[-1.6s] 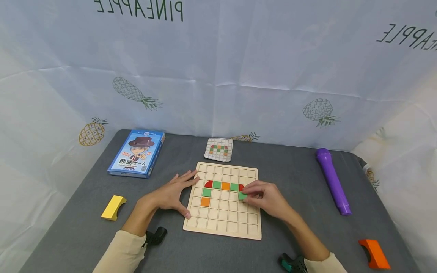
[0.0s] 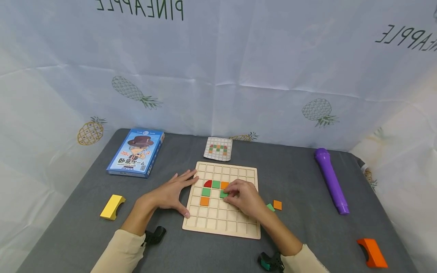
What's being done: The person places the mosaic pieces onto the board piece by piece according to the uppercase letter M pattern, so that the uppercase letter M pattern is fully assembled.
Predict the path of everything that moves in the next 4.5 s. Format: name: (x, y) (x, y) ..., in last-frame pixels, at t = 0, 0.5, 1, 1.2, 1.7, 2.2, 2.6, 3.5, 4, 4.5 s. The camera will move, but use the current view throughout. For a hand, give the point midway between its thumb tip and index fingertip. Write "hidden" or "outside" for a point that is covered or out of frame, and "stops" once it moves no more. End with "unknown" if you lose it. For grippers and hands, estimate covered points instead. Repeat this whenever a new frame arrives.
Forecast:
right hand: (223, 200) (223, 200) (223, 200) (223, 200) (224, 201) (241, 196) (262, 200) (267, 212) (268, 212) (270, 209)

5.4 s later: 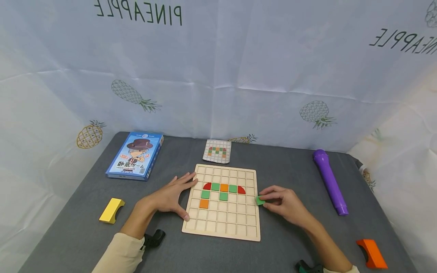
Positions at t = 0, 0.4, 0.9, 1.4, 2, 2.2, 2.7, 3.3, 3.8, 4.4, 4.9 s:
green square mosaic tile: (260, 201) (249, 200) (243, 199) stops
right hand: (261, 205) (250, 205) (244, 203) (242, 203) (242, 204) (242, 204) (244, 203) (256, 203) (270, 204) (276, 207) (275, 208)

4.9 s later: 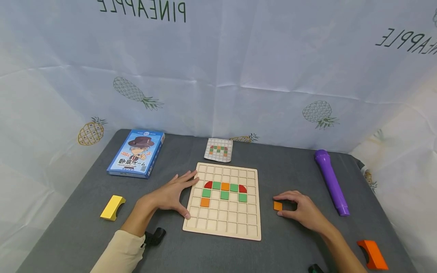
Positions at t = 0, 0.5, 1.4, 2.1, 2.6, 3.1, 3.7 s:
orange square mosaic tile: (278, 206) (277, 206) (273, 200) (253, 202) (245, 206) (242, 207) hidden
right hand: (276, 208) (276, 209) (273, 206) (253, 206) (246, 211) (244, 213) unknown

